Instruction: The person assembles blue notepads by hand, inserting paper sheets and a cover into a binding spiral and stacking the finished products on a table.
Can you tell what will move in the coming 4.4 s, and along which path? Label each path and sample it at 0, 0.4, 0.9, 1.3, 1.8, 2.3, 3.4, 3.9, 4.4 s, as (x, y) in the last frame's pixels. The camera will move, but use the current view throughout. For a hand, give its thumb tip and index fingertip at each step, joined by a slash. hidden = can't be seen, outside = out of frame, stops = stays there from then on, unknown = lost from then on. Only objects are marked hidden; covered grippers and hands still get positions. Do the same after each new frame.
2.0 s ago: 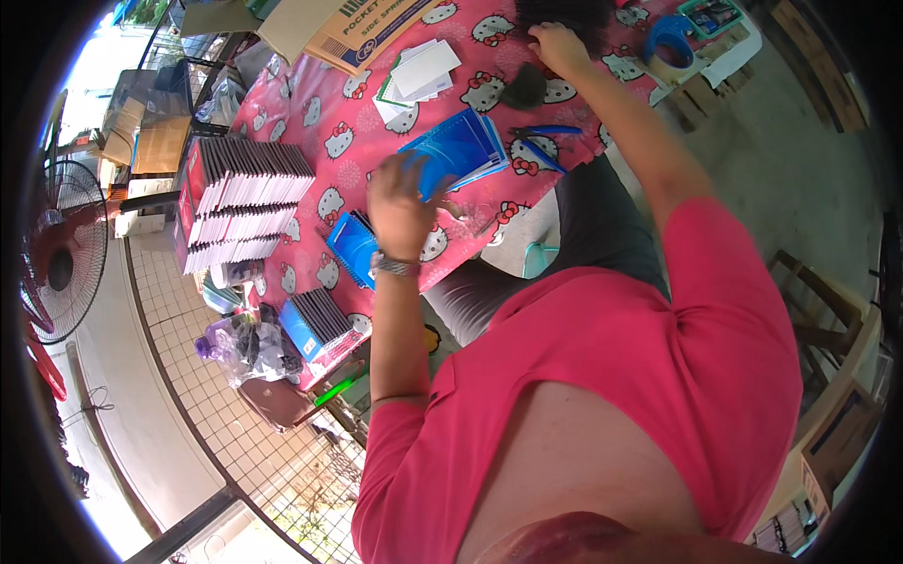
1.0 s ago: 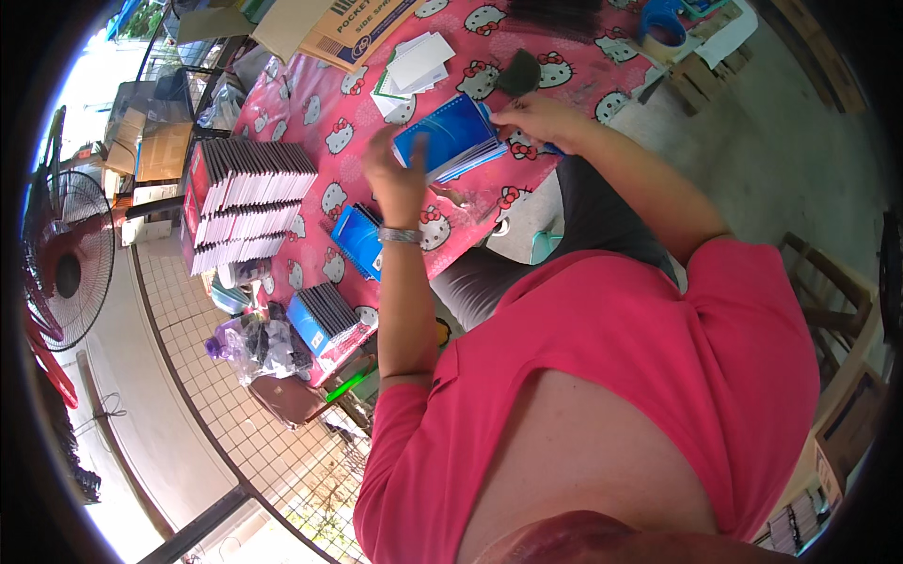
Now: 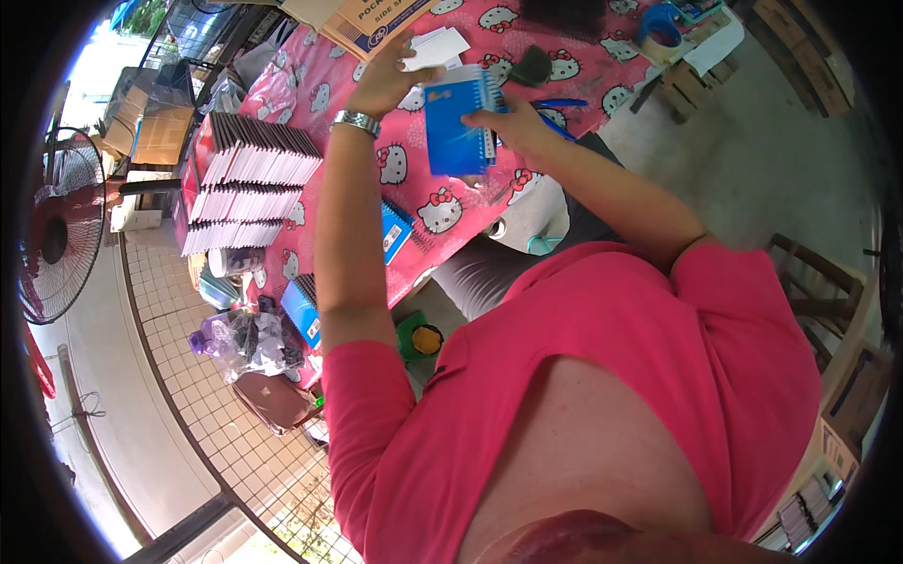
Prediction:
blue notepad: (457, 127) (473, 111) (486, 112) (479, 111) (491, 107) (496, 99) (506, 92) (483, 108) (474, 112)
dark green rubber pad: (531, 66) (531, 66) (531, 66) (531, 66) (531, 66) (531, 66) (522, 62) (497, 72) (499, 70)
black binding spiral: hidden hidden hidden hidden hidden (501, 83) (502, 88) (496, 98) (484, 98)
left hand: (440, 62)/(416, 37) (495, 139)/(483, 115) (449, 111)/(446, 95) (491, 143)/(478, 120) (447, 104)/(449, 90) (470, 111)/(466, 98) (489, 112)/(486, 96) (483, 125)/(464, 113) (473, 124)/(457, 105)
right hand: (463, 117)/(473, 110) (518, 97)/(502, 132) (529, 109)/(529, 80) (528, 107)/(519, 90) (531, 86)/(518, 93) (507, 99)/(492, 95) (508, 74)/(504, 52) (513, 93)/(472, 83) (510, 80)/(468, 86)

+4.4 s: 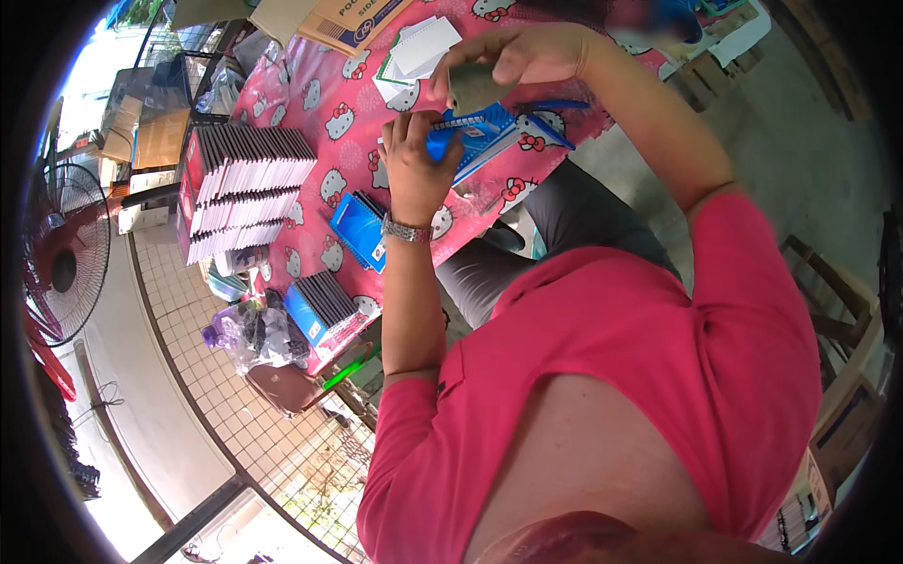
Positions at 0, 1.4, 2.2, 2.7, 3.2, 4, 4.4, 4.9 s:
blue notepad: (450, 133) (442, 127) (447, 121) (361, 232) (353, 230) stops
blue notepad: hidden hidden hidden (466, 132) (470, 121) (457, 121) (454, 118) (464, 114)
blue-handled pliers: (545, 116) (563, 106) (439, 178) (543, 113) stops
dark green rubber pad: (476, 85) (529, 51) stops
black binding spiral: (457, 121) (399, 128) (409, 127) (376, 221) (365, 213) stops
left hand: (457, 134)/(439, 115) (414, 129)/(403, 120) (406, 150)/(398, 135) (364, 258)/(350, 265) (486, 151)/(485, 136) (449, 109)/(430, 106) (447, 108)/(429, 103) (456, 97)/(451, 89)
right hand: (487, 98)/(444, 100) (563, 123)/(570, 85) (453, 195)/(437, 153) (550, 125)/(548, 96) (551, 21)/(550, 12) (487, 94)/(471, 80) (480, 82)/(459, 79) (489, 91)/(473, 82)

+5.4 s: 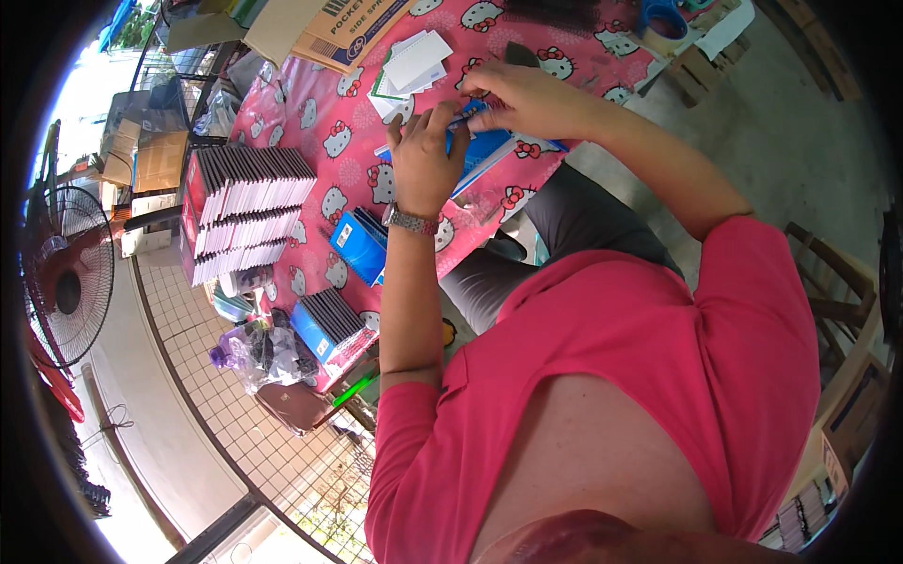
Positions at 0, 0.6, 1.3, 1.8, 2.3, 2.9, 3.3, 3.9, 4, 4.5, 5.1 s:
blue notepad: (466, 125) (452, 135) (451, 143) (450, 146) (451, 147) (449, 143) (451, 129) (444, 146) (447, 143) (434, 141) (443, 142)
dark green rubber pad: (521, 55) (515, 73) (491, 102) (458, 115) (444, 110) (440, 103) (500, 73) stops
black binding spiral: (463, 117) (461, 120) (461, 132) (454, 134) (450, 136) (445, 131) (439, 109) (417, 134) (414, 143) stops
left hand: (462, 126)/(455, 107) (456, 133)/(435, 123) (437, 150)/(424, 133) (435, 152)/(421, 136) (436, 150)/(421, 133) (425, 145)/(412, 134) (417, 141)/(406, 140) (421, 147)/(401, 145) (422, 145)/(403, 142) (422, 144)/(392, 136) (422, 147)/(409, 146)
right hand: (477, 113)/(474, 93) (510, 80)/(505, 61) (516, 100)/(455, 105) (474, 116)/(438, 116) (455, 121)/(421, 117) (447, 111)/(431, 106) (513, 64)/(515, 23) (416, 134)/(427, 122) (423, 132)/(432, 120) (434, 141)/(436, 130) (431, 139)/(423, 132)

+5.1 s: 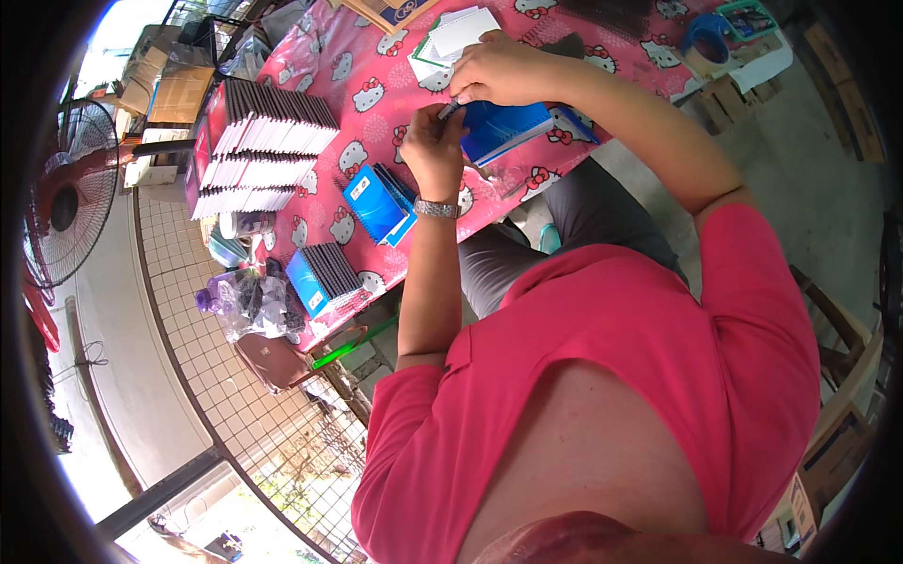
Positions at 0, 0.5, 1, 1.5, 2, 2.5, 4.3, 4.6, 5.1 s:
blue notepad: (478, 113) (476, 110) (474, 118) (486, 101) (486, 108) (485, 117) (488, 91) stops
blue-handled pliers: (574, 121) (574, 121) (574, 121) (574, 121) (574, 121) (574, 121) (511, 125) (500, 122) (485, 131)
black binding spiral: (453, 106) (464, 98) (459, 105) (469, 81) (457, 96) (458, 109) (477, 74) stops
right hand: (471, 104)/(464, 97) (479, 102)/(467, 95) (482, 111)/(476, 104) (506, 59)/(497, 47) (470, 96)/(462, 92) (462, 107)/(460, 101) (514, 141)/(507, 107) (497, 139)/(488, 104) (483, 145)/(477, 128)

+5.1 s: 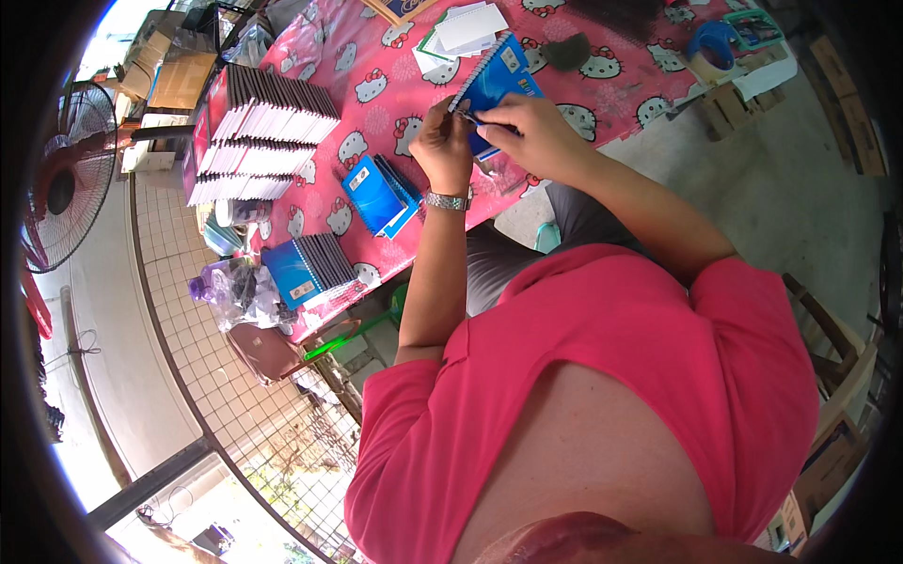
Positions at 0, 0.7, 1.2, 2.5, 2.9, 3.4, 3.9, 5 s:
blue notepad: (494, 85) (383, 195) (379, 185) stops
blue notepad: hidden (497, 121) (502, 115) (500, 106) (483, 111) (483, 113) (485, 111) (516, 81)
blue-handled pliers: (488, 125) (599, 100) stops
dark green rubber pad: (567, 54) (567, 54) (567, 54) (574, 43) (535, 65) (534, 71) (525, 61) (569, 49)
black binding spiral: (480, 69) (390, 178) (391, 167) stops
black binding spiral: hidden hidden hidden (518, 95) (506, 96) (507, 97) (502, 93) (494, 64)
left hand: (456, 113)/(452, 101) (357, 164)/(343, 152) (512, 141)/(515, 123) (515, 104)/(509, 90) (505, 106)/(484, 91) (512, 108)/(489, 87) (497, 105)/(478, 83) (474, 94)/(460, 87)
right hand: (485, 141)/(479, 123) (589, 35)/(594, 21) (610, 5)/outside (531, 65)/(532, 53) (541, 67)/(508, 55) (548, 71)/(507, 62) (544, 75)/(504, 66) (595, 112)/(604, 83)

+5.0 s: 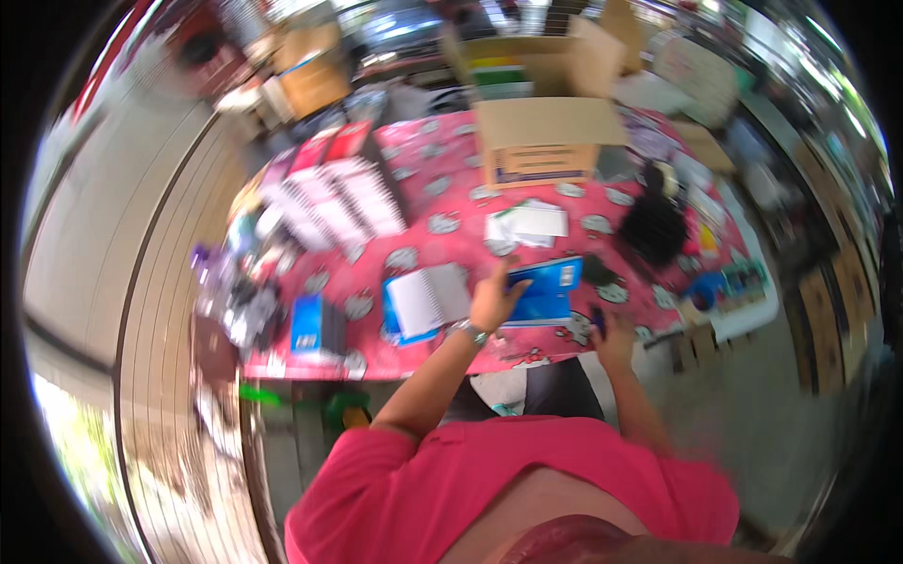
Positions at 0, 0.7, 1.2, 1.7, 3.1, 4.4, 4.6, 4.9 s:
blue notepad: (545, 281) (512, 294) (496, 282) (491, 301) (527, 268) (389, 299) (385, 309) (400, 303)
blue-handled pliers: (598, 321) (515, 323) (508, 309) (501, 330) (531, 311) (600, 313) stops
black binding spiral: (545, 264) (511, 278) (494, 265) (495, 285) (529, 262) (406, 301) (403, 309) (415, 304)
left hand: (521, 278)/(512, 268) (492, 284)/(487, 286) (477, 272)/(480, 275) (481, 302)/(478, 292) (501, 297)/(501, 285) (372, 318)/(362, 319) (382, 326)/(365, 322) (523, 324)/(528, 311)
right hand: (592, 326)/(607, 306) (515, 319)/(519, 290) (505, 305)/(507, 276) (500, 325)/(495, 295) (531, 327)/(534, 297) (421, 369)/(421, 348) (525, 289)/(525, 283) (617, 265)/(620, 256)

